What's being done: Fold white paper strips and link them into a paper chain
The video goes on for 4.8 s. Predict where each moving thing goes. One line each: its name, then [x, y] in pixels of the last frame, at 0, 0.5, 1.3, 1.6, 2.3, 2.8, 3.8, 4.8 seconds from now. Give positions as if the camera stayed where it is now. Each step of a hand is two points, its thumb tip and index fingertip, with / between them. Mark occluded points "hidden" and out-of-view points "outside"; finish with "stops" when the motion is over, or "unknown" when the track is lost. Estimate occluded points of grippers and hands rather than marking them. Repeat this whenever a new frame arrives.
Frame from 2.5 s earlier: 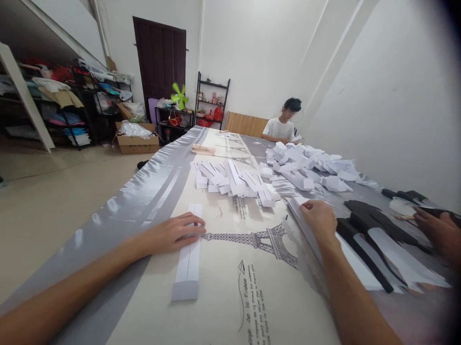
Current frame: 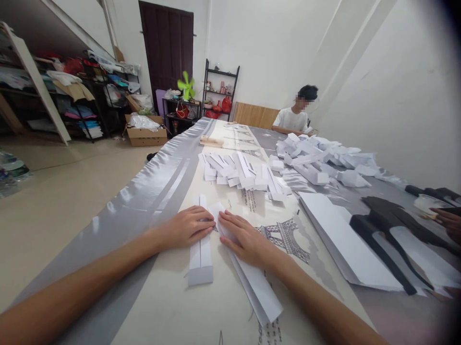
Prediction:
folded white paper strip with center seam: [201, 241] [201, 241] [197, 234] [197, 233] [197, 233] [197, 233] [199, 233] [203, 230]
left hand: [211, 229]/[219, 228] [211, 227]/[215, 230] [205, 219]/[210, 218] [204, 219]/[211, 217] [205, 218]/[210, 218] [206, 219]/[212, 217] [209, 224]/[219, 219] [217, 222]/[224, 212]

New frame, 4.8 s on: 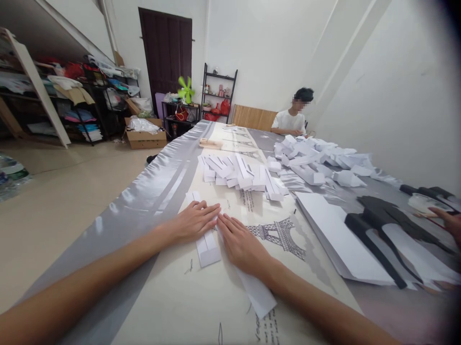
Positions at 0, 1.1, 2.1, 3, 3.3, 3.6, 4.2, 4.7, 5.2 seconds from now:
left hand: [216, 221]/[223, 212] [221, 229]/[226, 211] [228, 235]/[225, 211] [239, 242]/[226, 212] stops
right hand: [228, 238]/[215, 221] [271, 314]/[254, 271] [277, 304]/[247, 288] [241, 231]/[224, 222] [261, 252]/[234, 241] [283, 285]/[249, 268] [289, 303]/[276, 315] [232, 223]/[226, 225] [235, 227]/[232, 233]

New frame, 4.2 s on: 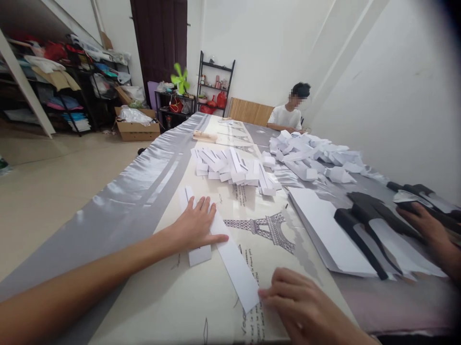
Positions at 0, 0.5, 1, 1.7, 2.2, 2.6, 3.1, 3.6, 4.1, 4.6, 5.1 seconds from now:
white paper sheet: [230, 255] [229, 255] [230, 255] [229, 253] [229, 255] [228, 254] [229, 252] [229, 225] [230, 228] [226, 230] [226, 207]
folded white paper strip with center seam: [194, 225] [194, 225] [194, 225] [194, 225] [194, 225] [194, 225] [194, 225] [185, 219] [185, 224] stops
left hand: [230, 239]/[217, 207] [230, 239]/[217, 208] [229, 238]/[217, 206] [225, 239]/[218, 206] [222, 240]/[222, 206] [221, 240]/[222, 206] [221, 238]/[220, 206] [212, 217]/[212, 219] [219, 220]/[214, 227] [221, 223]/[219, 229] [202, 201]/[200, 206]
right hand: [276, 297]/[262, 309] [223, 218]/[217, 220] [225, 222]/[223, 228] [230, 232]/[221, 224] [233, 239]/[222, 224] [231, 239]/[222, 216] [231, 242]/[224, 211] [233, 225]/[226, 219] [229, 221]/[228, 225] [227, 223]/[226, 229] [247, 208]/[246, 213]

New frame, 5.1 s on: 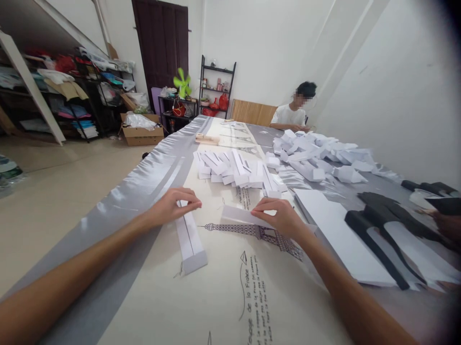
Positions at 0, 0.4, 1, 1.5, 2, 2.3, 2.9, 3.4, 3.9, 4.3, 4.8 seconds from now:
white paper sheet: [229, 213] [227, 221] [224, 208] [223, 210] [242, 194] [247, 219] [242, 233] [241, 233] [241, 261] stops
left hand: [204, 207]/[203, 212] [218, 227]/[220, 227] [194, 202]/[194, 206] [191, 205]/[189, 210] [212, 215]/[209, 215] [216, 214]/[215, 228] [217, 226]/[223, 220] [217, 226]/[223, 220] [212, 233]/[224, 227] [211, 223]/[215, 222] [212, 224]/[220, 220]
right hand: [251, 213]/[251, 218] [233, 226]/[232, 232] [266, 205]/[264, 209] [271, 200]/[272, 207] [260, 196]/[252, 191] [248, 212]/[243, 197] [242, 226]/[234, 215] [243, 225]/[235, 228] [229, 234]/[220, 224] [229, 241]/[218, 220] [228, 241]/[215, 223]

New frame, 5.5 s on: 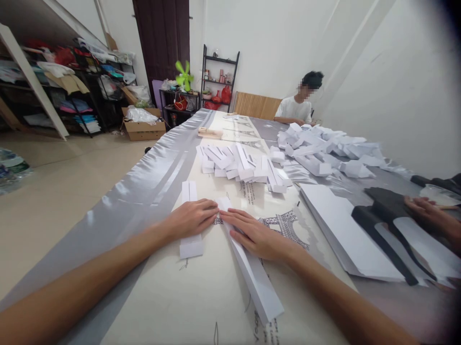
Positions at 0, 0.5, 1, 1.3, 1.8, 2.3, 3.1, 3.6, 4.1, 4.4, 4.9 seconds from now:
white paper sheet: [244, 254] [244, 254] [245, 254] [245, 254] [232, 244] [228, 237] [227, 237] [230, 238] [226, 237] [228, 241] [230, 241]
left hand: [216, 217]/[220, 214] [215, 217]/[220, 214] [217, 218]/[225, 212] [216, 218]/[224, 211] [210, 210]/[211, 208] [216, 217]/[205, 210] [215, 217]/[209, 204] [220, 221]/[213, 203] stops
right hand: [232, 233]/[217, 217] [231, 234]/[217, 216] [232, 236]/[219, 215] [232, 238]/[221, 222] [228, 248]/[218, 240] [232, 264]/[217, 248] [238, 265]/[219, 248] [250, 291]/[228, 273] unknown

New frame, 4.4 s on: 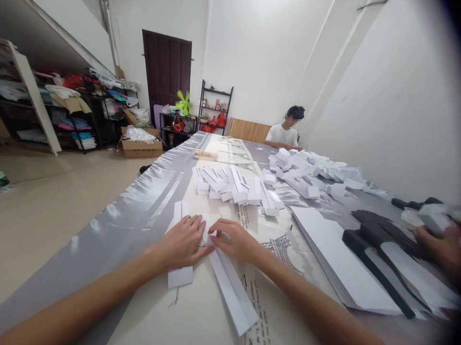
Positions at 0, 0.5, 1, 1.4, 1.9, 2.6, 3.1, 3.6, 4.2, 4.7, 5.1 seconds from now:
white paper sheet: [223, 270] [226, 270] [223, 263] [224, 266] [223, 263] [225, 232] [232, 238] [234, 239] [236, 242] [240, 242] [235, 239]
left hand: [213, 247]/[209, 227] [212, 247]/[208, 227] [211, 248]/[207, 225] [212, 248]/[207, 225] [212, 247]/[208, 225] [209, 237]/[212, 228] [206, 233]/[207, 238] [205, 238]/[208, 244] [205, 238]/[204, 249] [205, 234]/[201, 244] [206, 234]/[200, 244]
right hand: [213, 239]/[210, 240] [213, 240]/[205, 238] [228, 276]/[218, 274] [251, 333]/[244, 332] [234, 329]/[248, 324] [226, 240]/[228, 242] [236, 231]/[229, 235] [223, 238]/[223, 245] [221, 240]/[221, 247] [224, 237]/[224, 244] [226, 237]/[225, 244]

